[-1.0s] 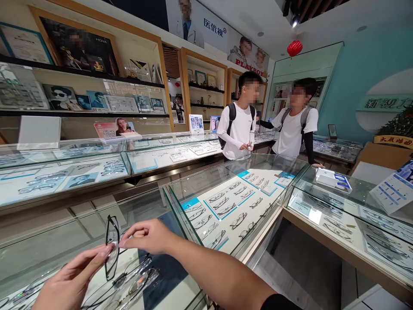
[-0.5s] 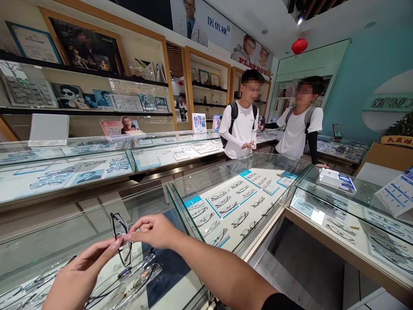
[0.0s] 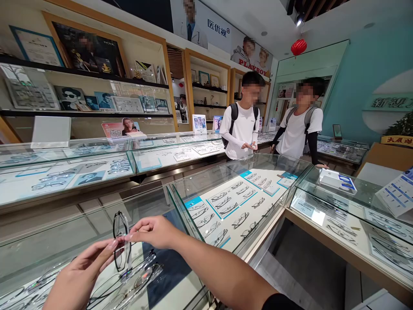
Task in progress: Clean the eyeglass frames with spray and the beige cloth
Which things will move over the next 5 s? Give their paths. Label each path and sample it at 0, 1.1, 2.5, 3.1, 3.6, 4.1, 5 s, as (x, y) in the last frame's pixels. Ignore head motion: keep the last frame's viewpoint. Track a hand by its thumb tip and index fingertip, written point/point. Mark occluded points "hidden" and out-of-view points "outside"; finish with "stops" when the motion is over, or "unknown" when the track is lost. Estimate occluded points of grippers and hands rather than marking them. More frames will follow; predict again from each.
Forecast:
black thin-framed eyeglasses: (121, 240) (120, 241) (93, 242) (113, 237) (107, 253) (134, 239) (125, 242)
small white spray bottle with blue label: hidden hidden outside outside outside outside (60, 269)
right hand: (117, 248)/(131, 238) (154, 211)/(154, 208) (141, 229)/(143, 233) (109, 260)/(103, 251) (123, 247)/(120, 246) (137, 234)/(137, 237) (129, 234)/(129, 240)

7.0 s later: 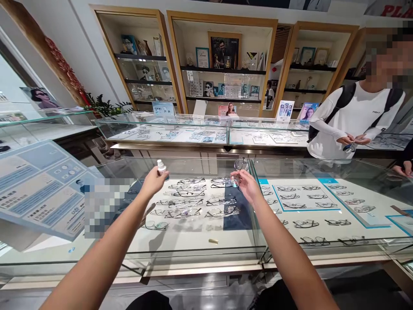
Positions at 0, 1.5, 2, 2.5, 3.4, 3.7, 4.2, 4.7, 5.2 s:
small white spray bottle with blue label: (161, 170) (152, 179) stops
beige cleaning cloth: hidden (130, 218) (168, 196) (190, 192) (222, 186) (227, 188) (227, 192) stops
left hand: (168, 172)/(166, 170) (138, 219)/(130, 221) (171, 186)/(173, 186) unknown
right hand: (239, 172)/(238, 175) (240, 172)/(239, 174) (241, 172)/(239, 174) (241, 171)/(239, 174) (238, 172)/(236, 174) (237, 172)/(233, 174) (232, 175)/(229, 176) stops

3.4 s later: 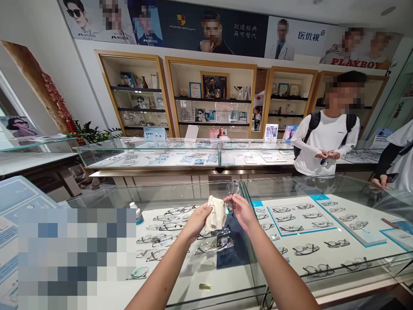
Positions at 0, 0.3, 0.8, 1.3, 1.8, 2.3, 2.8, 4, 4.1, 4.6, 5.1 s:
beige cleaning cloth: (216, 214) (220, 217) (221, 221) (221, 223) (220, 221) (217, 223) stops
left hand: (216, 205)/(220, 205) (221, 207)/(225, 207) (224, 210)/(229, 205) (224, 209)/(227, 202) (222, 207)/(225, 202) (221, 205)/(224, 202) (224, 213)/(227, 205) (222, 206)/(225, 204) (220, 205)/(225, 204) (223, 208)/(225, 207) (223, 210)/(225, 205)
right hand: (231, 197)/(229, 199) (230, 198)/(226, 200) (226, 201)/(223, 202) (223, 204)/(222, 206) (223, 203)/(220, 204) (221, 205)/(223, 207) stops

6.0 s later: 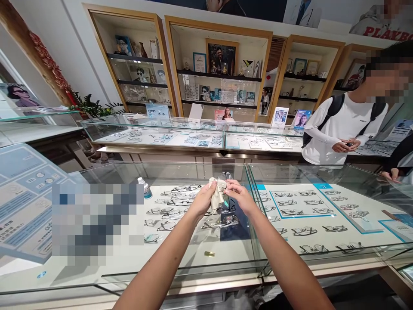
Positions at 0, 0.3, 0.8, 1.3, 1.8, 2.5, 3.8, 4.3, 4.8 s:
black thin-framed eyeglasses: (226, 191) (222, 191) (223, 185) stops
beige cleaning cloth: (217, 195) (218, 192) (220, 185) stops

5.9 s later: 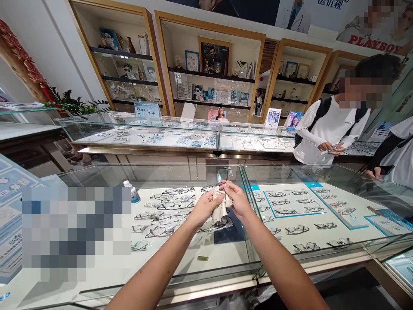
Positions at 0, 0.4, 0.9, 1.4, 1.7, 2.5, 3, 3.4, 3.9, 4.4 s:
black thin-framed eyeglasses: (222, 183) (223, 182) (223, 182) (222, 183) (232, 182) (228, 187) (208, 192) (218, 182) (214, 169) (210, 174)
beige cleaning cloth: (220, 205) (220, 205) (219, 205) (218, 205) (207, 198) (105, 235) hidden hidden hidden hidden
left hand: (226, 195)/(227, 194) (222, 191)/(225, 189) (221, 189)/(224, 193) (221, 189)/(222, 195) (207, 181)/(207, 190) (107, 230)/(101, 227) (198, 203)/(190, 181) (222, 189)/(212, 172) (207, 176)/(194, 166) (208, 180)/(193, 169)
right hand: (224, 186)/(220, 189) (223, 186)/(220, 189) (222, 187)/(222, 190) (222, 188)/(222, 191) (234, 181)/(233, 182) (232, 186)/(232, 189) (220, 187)/(223, 193) (229, 179)/(231, 186) (224, 179)/(231, 164) (221, 180)/(230, 168)

